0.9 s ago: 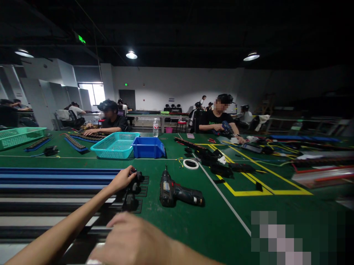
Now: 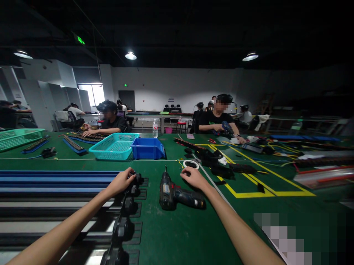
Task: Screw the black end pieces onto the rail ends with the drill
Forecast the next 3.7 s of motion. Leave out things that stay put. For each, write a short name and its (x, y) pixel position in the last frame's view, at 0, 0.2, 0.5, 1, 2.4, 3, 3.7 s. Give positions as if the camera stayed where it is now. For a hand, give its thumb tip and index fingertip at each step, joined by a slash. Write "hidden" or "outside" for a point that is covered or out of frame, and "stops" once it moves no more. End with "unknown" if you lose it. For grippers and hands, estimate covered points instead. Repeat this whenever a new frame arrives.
right hand: (183, 174)/(182, 174) (184, 171)/(185, 168) (183, 176)/(191, 170) (185, 174)/(188, 174) (181, 168)/(181, 162) (184, 165)/(183, 164) (171, 171)/(170, 170)

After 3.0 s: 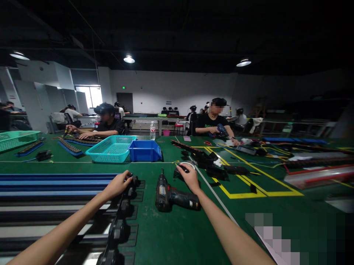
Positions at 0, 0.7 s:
black plastic end piece: (179, 173) (172, 175)
right hand: (180, 167)/(179, 166) (167, 173)/(166, 172)

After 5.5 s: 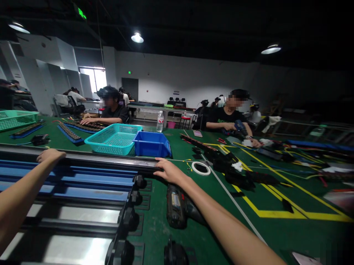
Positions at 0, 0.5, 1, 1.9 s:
long silver and black rail: (91, 160) (76, 159) (78, 161) (74, 163)
right hand: (156, 174)/(156, 171) (148, 176)/(152, 175) (143, 176)/(143, 171) (143, 176)/(139, 171)

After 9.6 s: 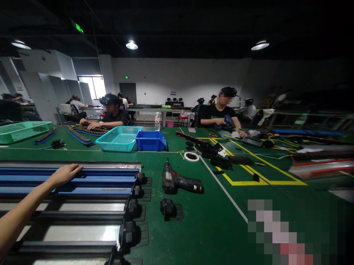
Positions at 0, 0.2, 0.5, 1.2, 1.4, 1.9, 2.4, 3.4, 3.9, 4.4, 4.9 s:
black plastic end piece: (170, 210) (170, 210) (170, 210) (156, 188) (153, 163) (146, 168) stops

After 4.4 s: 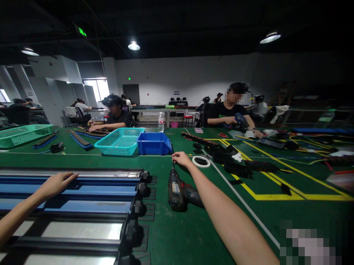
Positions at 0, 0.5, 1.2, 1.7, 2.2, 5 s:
right hand: (173, 158)/(172, 158) (172, 159)/(171, 161) (172, 159)/(172, 161) (172, 159)/(172, 161) (173, 158)/(172, 156) outside

